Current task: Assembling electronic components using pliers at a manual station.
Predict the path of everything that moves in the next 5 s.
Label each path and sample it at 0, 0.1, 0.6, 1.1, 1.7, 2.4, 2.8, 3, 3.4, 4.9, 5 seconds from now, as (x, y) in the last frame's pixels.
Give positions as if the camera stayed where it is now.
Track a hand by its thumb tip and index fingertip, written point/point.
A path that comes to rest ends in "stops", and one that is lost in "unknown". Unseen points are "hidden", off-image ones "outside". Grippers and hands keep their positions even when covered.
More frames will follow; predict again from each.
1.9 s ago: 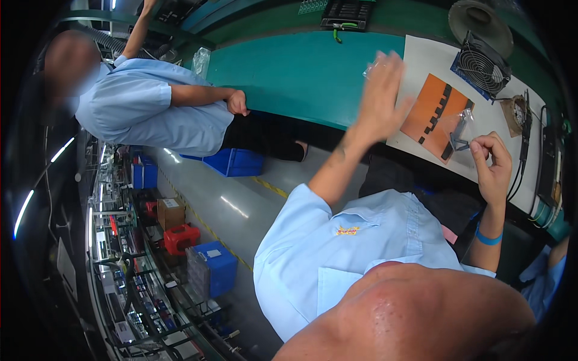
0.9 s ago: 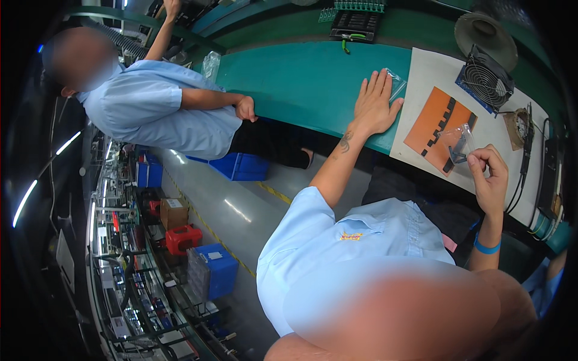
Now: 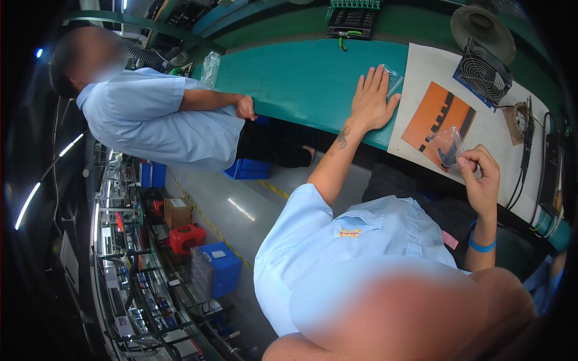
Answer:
clear zip bag with dark metal parts: (448, 147) (450, 150) (462, 144) (444, 122) (452, 138) (512, 251) (532, 259) hidden (562, 200) hidden hidden
left hand: (397, 95)/(383, 73) (398, 97)/(384, 74) (430, 122)/(427, 94) (437, 127)/(435, 114) (440, 126)/(440, 117) (494, 247)/(503, 253) (508, 258)/(524, 260) (489, 211)/(504, 210) (462, 157)/(467, 152) (467, 171)/(475, 167) (467, 171)/(474, 167)
right hand: (460, 162)/(461, 163) (461, 164)/(462, 165) (473, 155)/(473, 154) (468, 148)/(469, 133) (465, 135)/(459, 126) (517, 256)/(521, 250) (537, 264)/(538, 258) unknown

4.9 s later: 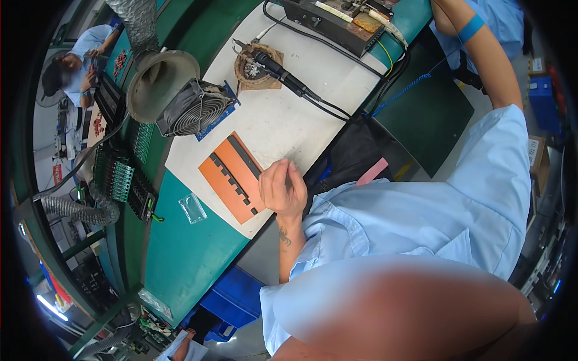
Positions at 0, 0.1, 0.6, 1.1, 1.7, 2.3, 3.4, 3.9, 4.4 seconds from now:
left hand: (291, 164)/(286, 158) (290, 164)/(286, 159) (292, 164)/(288, 159) (294, 178)/(283, 178) (287, 31)/(259, 17) (297, 5)/outside (256, 27)/(243, 8) (268, 27)/(250, 2) (278, 23)/(258, 0)
right hand: (396, 3)/outside (391, 1)/outside outside (292, 3)/outside outside outside (287, 14)/(297, 12) outside outside

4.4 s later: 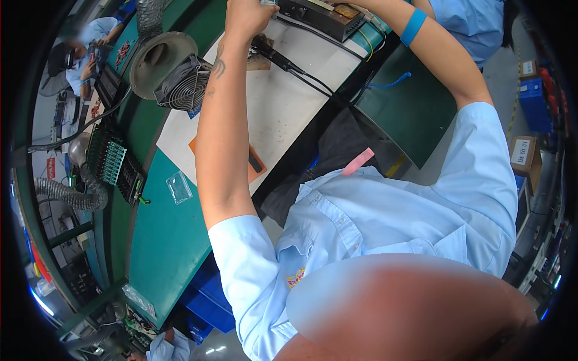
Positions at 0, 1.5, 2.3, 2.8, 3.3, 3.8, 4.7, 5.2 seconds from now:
clear zip bag with dark metal parts: (268, 4) outside outside outside outside outside hidden hidden
left hand: (271, 15)/outside outside outside (288, 2)/outside outside (265, 13)/outside (236, 183)/(232, 209) (237, 180)/(237, 205)
right hand: outside outside outside (381, 32)/(374, 22) (374, 103)/(369, 94) (367, 115)/(362, 110) (271, 118)/(268, 103) (267, 117)/(266, 109)

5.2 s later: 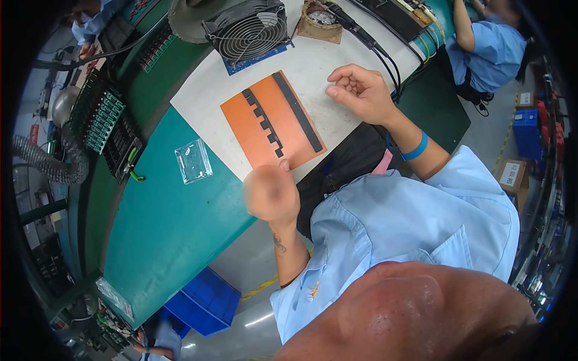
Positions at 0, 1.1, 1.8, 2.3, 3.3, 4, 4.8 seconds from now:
small clear zip bag: (193, 162) (193, 162) (254, 146) (251, 157) (283, 176) (281, 165) (277, 160)
small metal soldering tip: (190, 151) (190, 151) (243, 134) hidden hidden (284, 155) (273, 141)
left hand: (281, 160)/(279, 191) (191, 168)/(172, 171) (242, 153)/(236, 153) (280, 166)/(267, 166) (299, 180)/(294, 185) (304, 169)/(302, 176) (275, 176)/(284, 185)
right hand: (330, 92)/(330, 83) (335, 91)/(335, 87) (296, 152)/(287, 145) (286, 166)/(276, 162) (324, 185)/(304, 185) (319, 169)/(304, 170) (424, 37)/(426, 35)

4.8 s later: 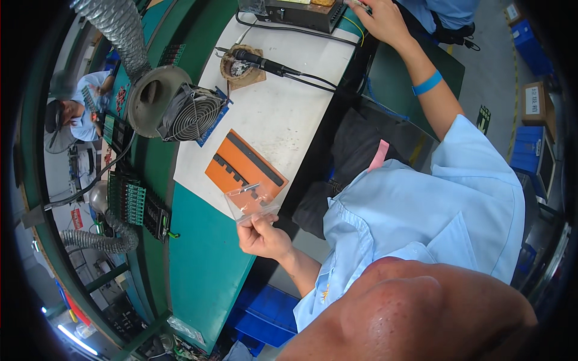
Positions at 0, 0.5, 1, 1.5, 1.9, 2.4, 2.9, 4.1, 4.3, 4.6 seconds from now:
small clear zip bag: (252, 202) (259, 197) (263, 211) (224, 195) (214, 200) (224, 197) (203, 222) (253, 177) (249, 175) (158, 258)
small metal soldering tip: (244, 190) (250, 186) (239, 193) (229, 201) (221, 206) (231, 201) (245, 123) (244, 136) stops
left hand: (251, 216)/(260, 221) (257, 209)/(267, 215) (268, 210)/(273, 214) (237, 214)/(213, 223) (226, 221)/(217, 211) (224, 216)/(223, 205) (212, 236)/(212, 230) (250, 198)/(252, 194) (245, 200)/(248, 197) (170, 271)/(168, 272)
right hand: (360, 9)/(362, 6) (357, 14)/(360, 3) (282, 212)/(263, 208) (232, 189)/(213, 187) (227, 194)/(209, 187) (239, 200)/(229, 197) (258, 131)/(249, 126) (263, 178)/(258, 177) (258, 174)/(250, 172) (248, 155)/(232, 145)

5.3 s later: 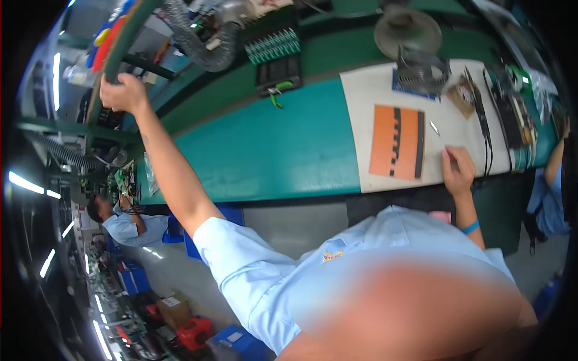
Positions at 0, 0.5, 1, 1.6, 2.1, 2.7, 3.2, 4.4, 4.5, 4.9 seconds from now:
green-handled pliers: (275, 93) (275, 93) (274, 91) (279, 90) (278, 89) (256, 107) (275, 93) (513, 161) (511, 156) (488, 147)
black soldering iron: (480, 108) (480, 108) (480, 108) (480, 108) (480, 108) (480, 108) (480, 108) (476, 130) (473, 134) (458, 136)
left hand: (119, 76)/(107, 76) (254, 95)/(248, 98) (277, 99)/(270, 114) (285, 95)/(280, 108) (282, 96)/(280, 104) (259, 118)/(259, 125) (283, 100)/(279, 109) (472, 144)/(473, 140) (466, 148)/(470, 145) (451, 145)/(455, 140)
right hand: (445, 151)/(446, 147) (443, 153)/(445, 145) (410, 161)/(410, 152) (301, 85)/(304, 77) (298, 82)/(302, 76) (300, 82)/(301, 76) (297, 93)/(300, 91) (517, 161)/(506, 144) (518, 159)/(507, 144) (484, 146)/(479, 139)

